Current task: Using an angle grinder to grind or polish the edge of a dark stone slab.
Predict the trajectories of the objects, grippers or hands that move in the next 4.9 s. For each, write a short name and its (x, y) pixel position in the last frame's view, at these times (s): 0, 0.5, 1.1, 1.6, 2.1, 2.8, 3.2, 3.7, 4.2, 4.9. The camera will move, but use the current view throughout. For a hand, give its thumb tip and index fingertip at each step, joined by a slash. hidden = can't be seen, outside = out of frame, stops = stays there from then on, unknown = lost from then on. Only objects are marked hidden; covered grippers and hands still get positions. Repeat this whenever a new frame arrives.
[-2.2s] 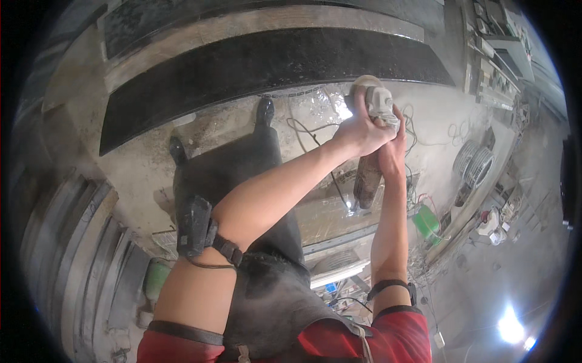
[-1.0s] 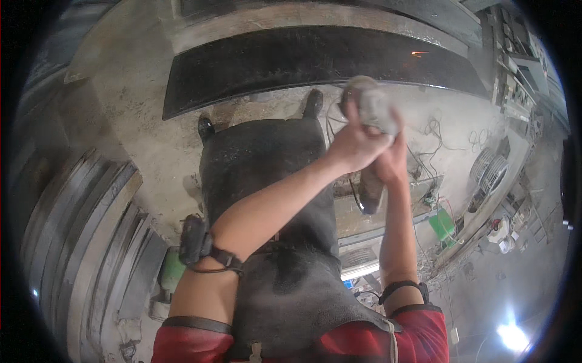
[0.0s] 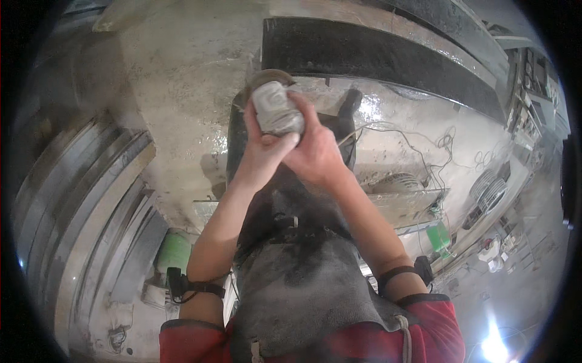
dusty grey angle grinder: (276, 112) (393, 114) (254, 114) (305, 111) (378, 114) (381, 115) (247, 113) (445, 122) (450, 120) (496, 133)
left hand: (293, 133)/(255, 95) (399, 142)/(366, 96) (268, 138)/(238, 99) (317, 139)/(282, 91) (392, 139)/(356, 95) (394, 140)/(361, 99) (258, 136)/(226, 101) (452, 140)/(434, 106) (453, 138)/(445, 115) (502, 147)/(494, 124)
right hand: (276, 143)/(297, 96) (385, 128)/(408, 107) (250, 147)/(272, 93) (293, 140)/(325, 93) (372, 139)/(395, 103) (375, 137)/(397, 103) (251, 143)/(265, 91) (440, 141)/(456, 116) (450, 141)/(458, 113) (495, 143)/(498, 132)

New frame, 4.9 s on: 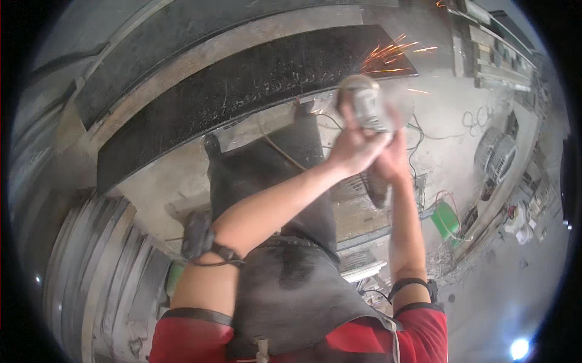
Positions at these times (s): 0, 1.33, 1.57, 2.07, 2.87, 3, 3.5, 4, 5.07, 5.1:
dusty grey angle grinder: (367, 112) (431, 102) (396, 106) (454, 123) (420, 270) (398, 273) (328, 259) (317, 233) hidden hidden
left hand: (386, 134)/(359, 96) (437, 120)/(405, 85) (411, 128)/(386, 94) (425, 118)/(429, 96) (346, 269)/(347, 253) (347, 259)/(349, 243) (352, 176)/(363, 158) (313, 184)/(309, 169) (421, 136)/(414, 127) (433, 131)/(426, 122)
right hand: (362, 133)/(384, 102) (425, 114)/(436, 94) (399, 127)/(409, 97) (451, 131)/(458, 124) (417, 279)/(419, 262) (399, 279)/(397, 268) (341, 259)/(342, 258) (312, 228)/(319, 238) (402, 222)/(402, 220) (411, 220)/(411, 218)

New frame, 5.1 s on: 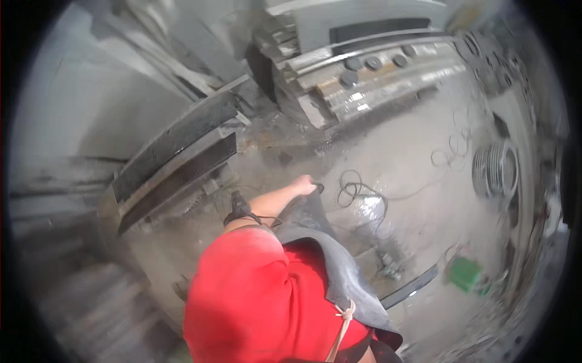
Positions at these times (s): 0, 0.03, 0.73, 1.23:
left hand: (312, 190)/(308, 186) (322, 181)/(319, 177) (303, 177)/(300, 183) (353, 61)/(343, 67)
right hand: (352, 283)/(357, 283) (360, 280)/(365, 279) (429, 175)/(431, 172) (446, 96)/(445, 96)

